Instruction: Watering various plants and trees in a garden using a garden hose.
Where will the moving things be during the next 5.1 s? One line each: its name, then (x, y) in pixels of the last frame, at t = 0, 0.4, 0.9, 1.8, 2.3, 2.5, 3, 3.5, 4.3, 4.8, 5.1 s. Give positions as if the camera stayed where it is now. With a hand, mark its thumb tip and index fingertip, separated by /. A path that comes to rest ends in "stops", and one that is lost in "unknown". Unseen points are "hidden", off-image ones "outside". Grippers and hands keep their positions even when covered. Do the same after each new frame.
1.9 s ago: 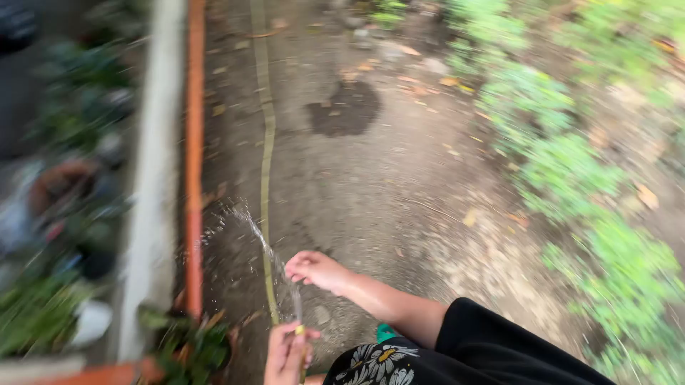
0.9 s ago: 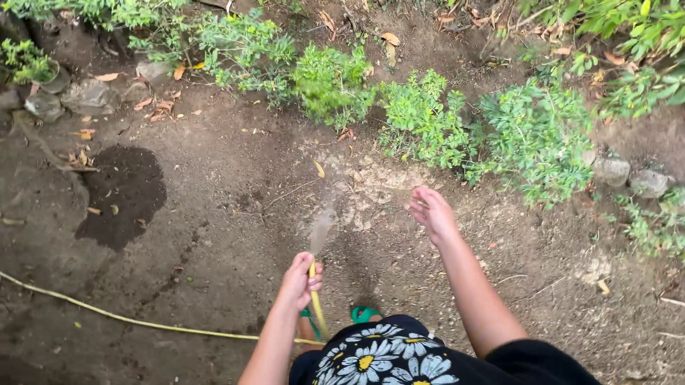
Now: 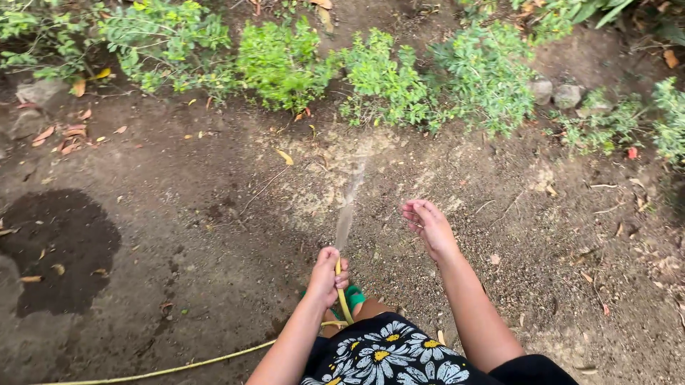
yellow garden hose: (341, 293) (355, 295) (352, 253) (338, 265) (361, 280) (370, 287) (316, 253) (288, 231) (180, 215) (122, 175) (95, 156)
left hand: (337, 253)/(337, 255) (350, 251)/(350, 255) (335, 215)/(336, 217) (311, 249)/(315, 249) (211, 378)/(215, 375) outside (135, 369)/(144, 359) (68, 369)/(79, 359) outside/(1, 337) outside outside
right hand: (418, 206)/(410, 205) (424, 212)/(413, 210) (355, 236)/(349, 227) (337, 268)/(320, 260) unknown

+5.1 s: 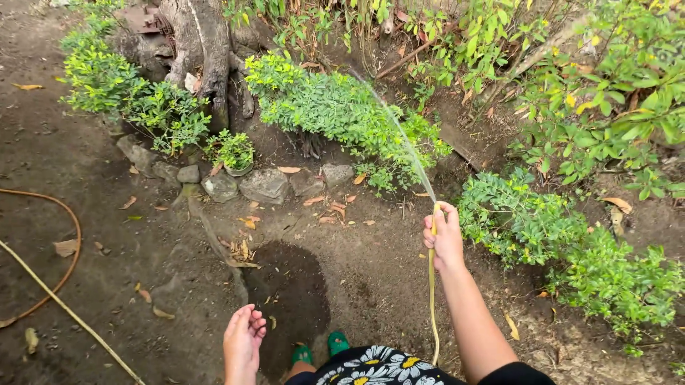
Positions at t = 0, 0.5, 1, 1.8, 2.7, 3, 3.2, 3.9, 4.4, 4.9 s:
yellow garden hose: (431, 269) (427, 269) (422, 271) (428, 278) (430, 280) (431, 285) (428, 286) (410, 293) (380, 251) (328, 212)
left hand: (245, 309)/(251, 305) (243, 287)/(250, 285) (245, 292)/(252, 290) (250, 348)/(248, 356) outside outside (263, 384)/outside (283, 255)/(287, 255) (377, 234)/(377, 227) (331, 215)/(328, 199)
right hand: (437, 211)/(435, 205) (433, 211)/(432, 205) (431, 213)/(430, 207) (435, 221)/(432, 215) (433, 221)/(430, 216) (434, 225)/(431, 219) (431, 227)/(428, 221) (406, 239)/(403, 231) (382, 219)/(378, 212) (349, 196)/(341, 189)

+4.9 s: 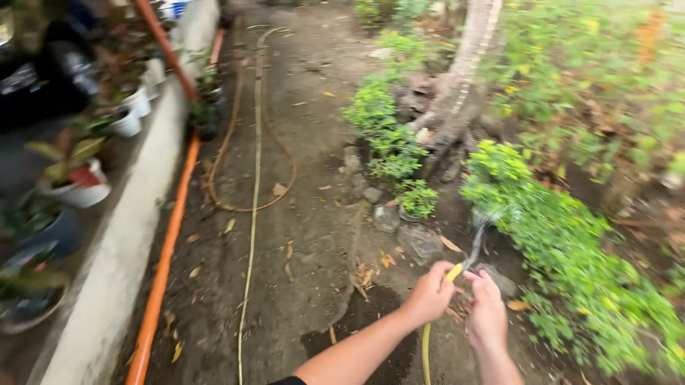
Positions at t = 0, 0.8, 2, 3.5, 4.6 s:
yellow garden hose: (449, 277) (322, 236) (335, 151) (327, 122) (326, 116)
left hand: (450, 280)/(455, 268) (318, 191)/(325, 182) (331, 116)/(337, 111) (334, 96)/(340, 94) (324, 86)/(330, 82)
right hand: (476, 280)/(471, 271) (504, 266)/(502, 258) (470, 205)/(468, 201) (437, 189)/(436, 186) (453, 189)/(452, 186)

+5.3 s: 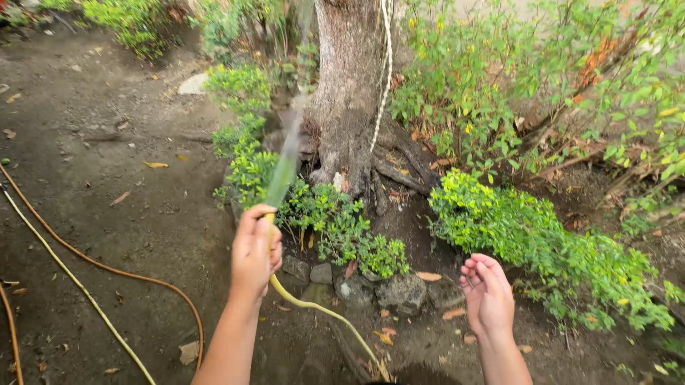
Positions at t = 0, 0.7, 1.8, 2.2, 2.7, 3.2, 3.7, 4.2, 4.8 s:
yellow garden hose: (277, 286) (347, 335) (360, 328) (359, 327) (338, 315) (332, 322) (318, 332) (335, 329) (327, 323)
left hand: (259, 223)/(265, 213) (328, 340)/(333, 340) (346, 325)/(351, 325) (346, 325)/(350, 325) (387, 332)/(391, 331) (379, 332)/(382, 332) (343, 342)/(347, 339) (321, 337)/(324, 333) (311, 349)/(314, 342)
right hand: (483, 264)/(476, 257) (497, 309)/(492, 301) (524, 327)/(519, 321) (522, 330)/(517, 322) (525, 336)/(519, 329) (527, 335)/(522, 329) (505, 320)/(500, 314) (482, 297)/(477, 292) (454, 283)/(449, 279)

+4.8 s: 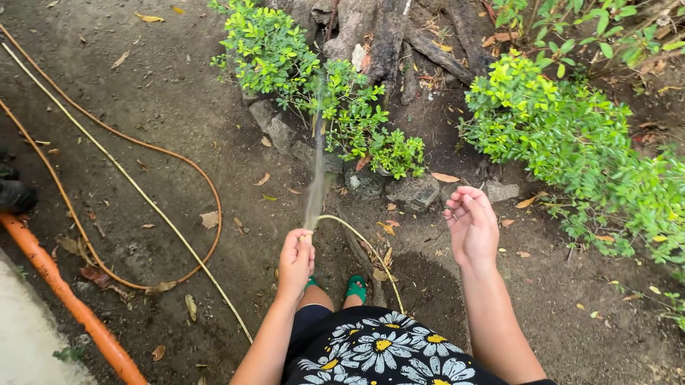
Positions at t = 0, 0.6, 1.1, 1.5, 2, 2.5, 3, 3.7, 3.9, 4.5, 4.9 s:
yellow garden hose: (324, 217) (303, 222) (255, 248) (245, 242) (253, 224) (258, 224) (264, 224) (278, 227) (282, 228) (289, 233) (293, 237)
left hand: (306, 239)/(309, 233) (292, 226)/(296, 223) (263, 210)/(269, 209) (267, 211)/(273, 211) (262, 195)/(269, 193) (268, 192)/(275, 191) (276, 193)/(283, 192) (291, 197)/(298, 195) (296, 198)/(303, 197) (299, 200)/(306, 198) (302, 204)/(308, 201)
right hand: (469, 196)/(464, 191) (458, 186)/(454, 180) (439, 189)/(437, 183) (431, 210)/(432, 202) (432, 222)/(433, 214) (442, 230)/(444, 222) (455, 228)/(456, 221) (480, 243)/(480, 234) (488, 245)/(488, 236) (493, 229)/(493, 221) (501, 217)/(500, 209)

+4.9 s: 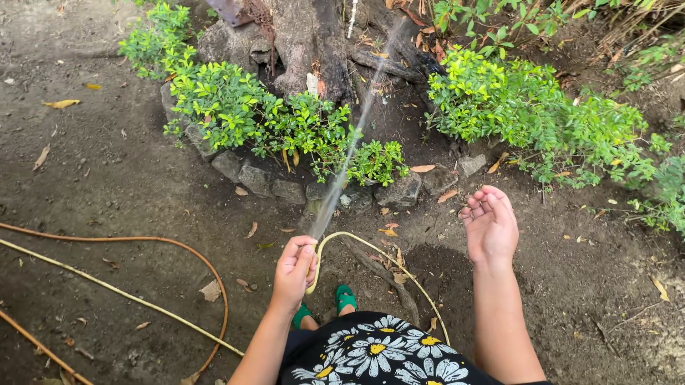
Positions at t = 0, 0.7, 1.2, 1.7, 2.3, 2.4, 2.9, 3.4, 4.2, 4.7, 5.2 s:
yellow garden hose: (312, 284) (338, 245) (344, 241) (301, 296) (252, 322) (238, 317) (184, 297) (135, 271) (205, 271) (204, 256) (165, 244)
left hand: (308, 249)/(313, 243) (318, 264)/(322, 263) (329, 260)/(334, 259) (297, 252)/(301, 249) (236, 263)/(239, 261) (215, 261)/(219, 259) (162, 245)/(166, 245) (102, 216)/(107, 215) (199, 215)/(201, 216) (182, 213)/(186, 212) (150, 202)/(154, 202)
right hand: (491, 196)/(487, 189) (493, 190)/(488, 185) (493, 190)/(488, 185) (479, 181)/(475, 175) (420, 170)/(416, 165) (410, 169)/(406, 164) (344, 176)/(341, 172) (307, 165)/(305, 160) (303, 108)/(302, 104) (282, 90)/(280, 86) (257, 86)/(257, 84)

